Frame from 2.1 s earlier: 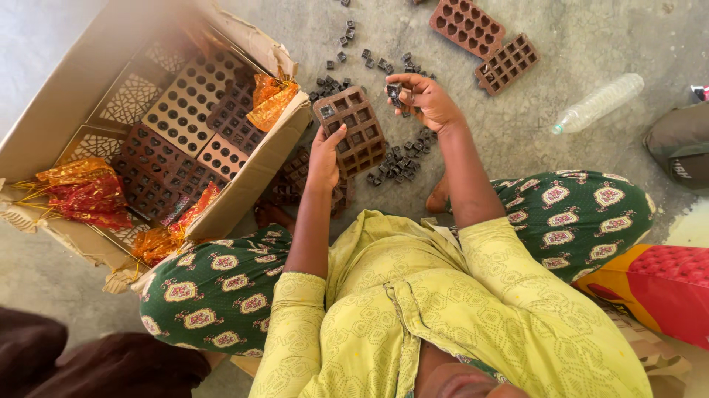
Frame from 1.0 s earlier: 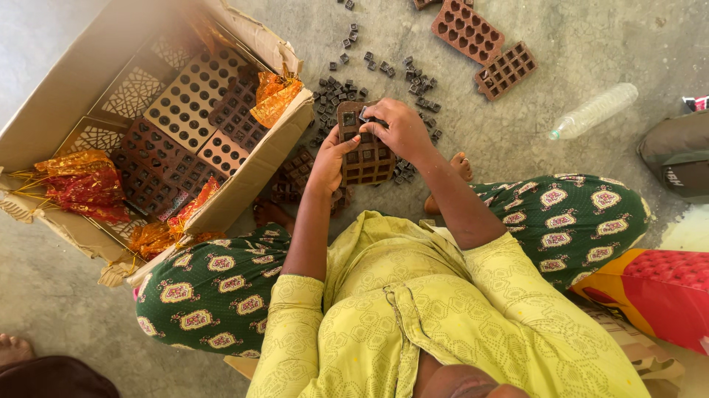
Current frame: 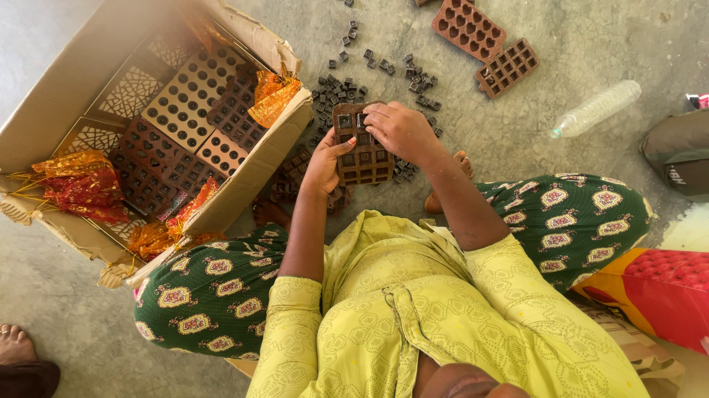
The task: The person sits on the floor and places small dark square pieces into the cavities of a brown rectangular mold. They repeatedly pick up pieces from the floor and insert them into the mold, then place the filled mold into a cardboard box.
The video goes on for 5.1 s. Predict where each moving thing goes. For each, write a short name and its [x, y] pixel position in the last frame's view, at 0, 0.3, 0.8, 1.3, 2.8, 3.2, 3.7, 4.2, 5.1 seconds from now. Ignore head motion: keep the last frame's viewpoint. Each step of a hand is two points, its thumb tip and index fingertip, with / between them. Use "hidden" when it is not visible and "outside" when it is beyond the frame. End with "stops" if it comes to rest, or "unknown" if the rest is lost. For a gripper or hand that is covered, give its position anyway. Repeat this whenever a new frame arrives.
brown square-cavity silicone mold: [362, 146] [362, 145] [359, 145] [358, 144] [351, 138] [349, 137] [350, 137] [348, 138] [341, 138]
handful of dark square pieces: [363, 118] [373, 118] [389, 118] [381, 115] hidden [364, 129] [368, 129] hidden hidden
left hand: [353, 139]/[352, 125] [353, 140]/[352, 124] [349, 141]/[349, 127] [348, 140]/[348, 124] [339, 136]/[336, 117] [337, 135]/[333, 116] [338, 136]/[335, 119] [336, 138]/[331, 119] [331, 137]/[327, 119]
right hand: [371, 131]/[369, 123] [371, 131]/[364, 122] [387, 101]/[381, 106] [372, 125]/[379, 112] [373, 130]/[360, 105] [371, 139]/[356, 107] [372, 138]/[365, 120] [379, 138]/[363, 133] [397, 151]/[390, 146]

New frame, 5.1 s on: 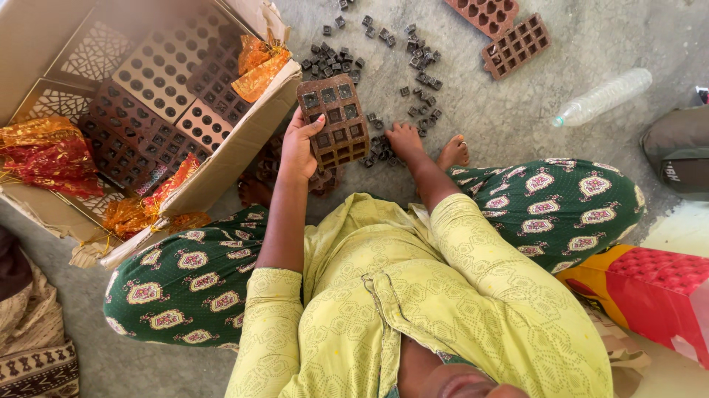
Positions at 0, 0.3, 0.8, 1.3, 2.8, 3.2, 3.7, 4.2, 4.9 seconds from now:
brown square-cavity silicone mold: [333, 121] [336, 122] [335, 120] [337, 120] [336, 122] [337, 123] [346, 131] [333, 124] [330, 121]
handful of dark square pieces: hidden hidden [397, 83] [355, 104] [327, 116] [329, 118] hidden hidden hidden
left hand: [323, 118]/[320, 99] [326, 118]/[322, 99] [324, 116]/[320, 97] [324, 113]/[321, 96] [309, 104]/[324, 99] [314, 105]/[330, 100] [335, 117]/[333, 103] [320, 112]/[319, 101] [314, 111]/[314, 100]
right hand: [393, 137]/[386, 131] [393, 143]/[385, 135] [405, 77]/[396, 69] [343, 113]/[347, 102] [333, 124]/[323, 105] [337, 121]/[328, 114] [337, 117]/[349, 108] [382, 151]/[366, 141] [377, 113]/[382, 99]

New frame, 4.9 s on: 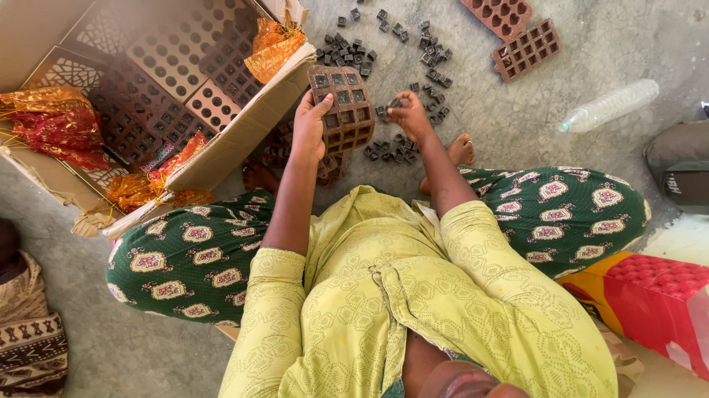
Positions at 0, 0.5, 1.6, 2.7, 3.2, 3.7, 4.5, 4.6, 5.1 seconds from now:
brown square-cavity silicone mold: [343, 108] [336, 107] [336, 107] [332, 100] [335, 107] [329, 106] [327, 102] [326, 100] [322, 96]
handful of dark square pieces: [395, 105] [348, 102] [364, 87] [348, 106] hidden hidden hidden hidden hidden
small dark square piece: hidden hidden hidden hidden hidden hidden [385, 71] [384, 71] [369, 63]
left hand: [329, 96]/[329, 86] [318, 89]/[322, 82] [314, 90]/[319, 83] [316, 89]/[319, 80] [321, 94]/[321, 81] [314, 96]/[313, 82] [306, 89]/[308, 78] [304, 88]/[306, 77] [299, 84]/[301, 73]
right hand: [389, 106]/[395, 92] [349, 114]/[352, 106] [373, 91]/[360, 70] [343, 105]/[350, 98] [339, 116]/[358, 110] [377, 124]/[367, 104] [392, 61]/[392, 57] [393, 55]/[390, 54] [373, 62]/[365, 52]

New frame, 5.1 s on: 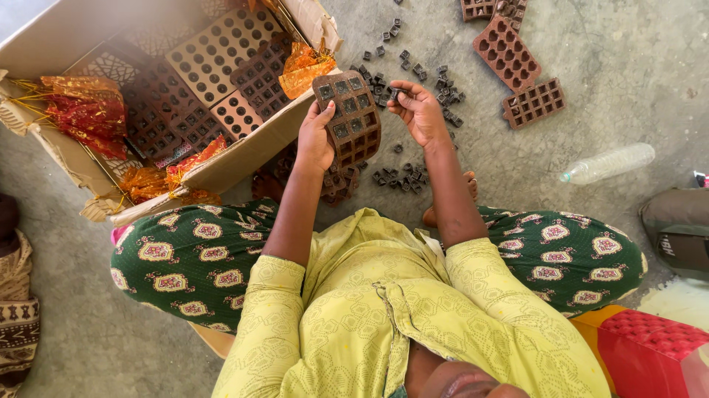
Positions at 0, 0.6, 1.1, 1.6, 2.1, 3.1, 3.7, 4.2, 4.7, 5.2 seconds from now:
brown square-cavity silicone mold: [349, 118] [348, 114] [336, 112] [336, 118] [336, 116] [350, 109] [351, 107] [349, 108] [356, 109] [358, 113]
small dark square piece: [395, 95] [370, 114] hidden hidden hidden hidden hidden hidden hidden hidden
handful of dark square pieces: hidden hidden hidden hidden hidden [417, 101] [375, 124] [363, 131] [377, 124] [395, 118]
left hand: [330, 104]/[333, 95] [326, 101]/[329, 89] [318, 103]/[318, 91] [320, 111]/[319, 99] [319, 110]/[318, 96] [338, 108]/[329, 90] [341, 102]/[343, 90] [341, 104]/[341, 89] [357, 114]/[353, 98] [360, 134]/[341, 93]
right hand: [399, 94]/[394, 85] [368, 116]/[374, 104] [369, 124]/[373, 116] [368, 142]/[371, 109] [368, 141]/[374, 121] [422, 97]/[421, 89] [365, 131]/[365, 120] [352, 135]/[361, 124] [363, 138]/[379, 124] [388, 124]/[387, 112]

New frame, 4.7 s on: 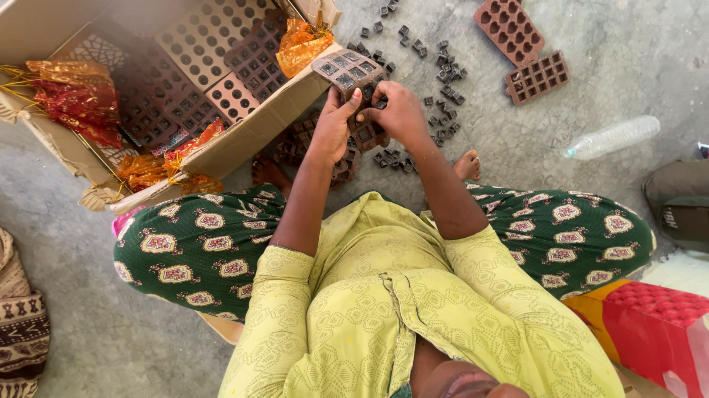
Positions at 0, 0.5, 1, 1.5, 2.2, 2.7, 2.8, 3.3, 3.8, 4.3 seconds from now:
handful of dark square pieces: [377, 104] [395, 97] [389, 99] [387, 102] [394, 88] [389, 93] [389, 93] [408, 81] [367, 117] hidden
left hand: [356, 94]/[351, 77] [360, 115]/[338, 73] [360, 116]/[342, 71] [363, 119]/[348, 74] [360, 112]/[339, 71] [361, 114]/[343, 72] [362, 113]/[343, 73] [348, 103]/[331, 68] stops
right hand: [362, 119]/[379, 104] [388, 104]/[386, 90] [377, 109]/[383, 96] [373, 109]/[377, 97] [389, 96]/[394, 80] [384, 96]/[394, 89] [386, 96]/[395, 86] [406, 83]/[408, 69] [371, 138]/[361, 125] [359, 118]/[354, 110]

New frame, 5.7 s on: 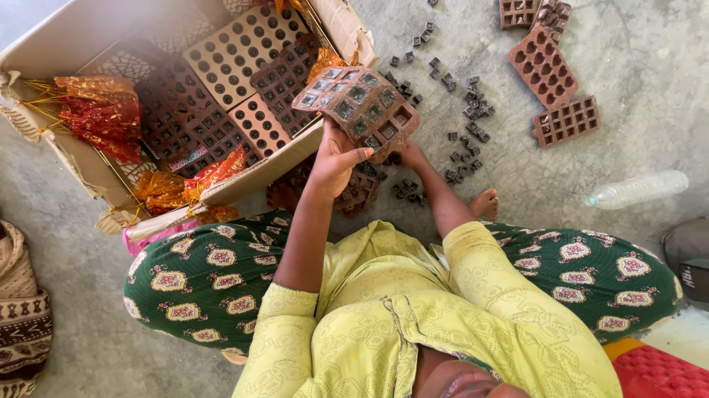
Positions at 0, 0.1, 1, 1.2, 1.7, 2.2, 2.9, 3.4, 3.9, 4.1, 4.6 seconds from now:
brown square-cavity silicone mold: [360, 108] [367, 110] [363, 108] [364, 108] [362, 111] [370, 113] [364, 110] [339, 121] [346, 118] [342, 118] [348, 117]
handful of dark square pieces: hidden hidden [388, 147] [388, 148] [417, 160] [411, 152] hidden hidden hidden hidden hidden
small dark square piece: hidden hidden hidden hidden hidden hidden hidden hidden hidden [411, 136] [393, 141]
left hand: [370, 152]/[339, 97] [374, 156]/[347, 99] [370, 153]/[334, 101] [374, 154]/[338, 102] [379, 151]/[335, 104] [378, 159]/[352, 106] [371, 156]/[341, 102] [358, 141]/[320, 104] [359, 140]/[320, 111] [354, 136]/[317, 107] [364, 141]/[328, 103]
right hand: [387, 141]/[388, 141] [402, 140]/[400, 141] [384, 160]/[389, 151] [384, 157]/[388, 152] [403, 169]/[407, 148] [402, 163]/[409, 144] [396, 160]/[397, 141] [409, 121]/[410, 116] [411, 136]/[406, 125] [406, 132]/[409, 131] [398, 141]/[398, 131]

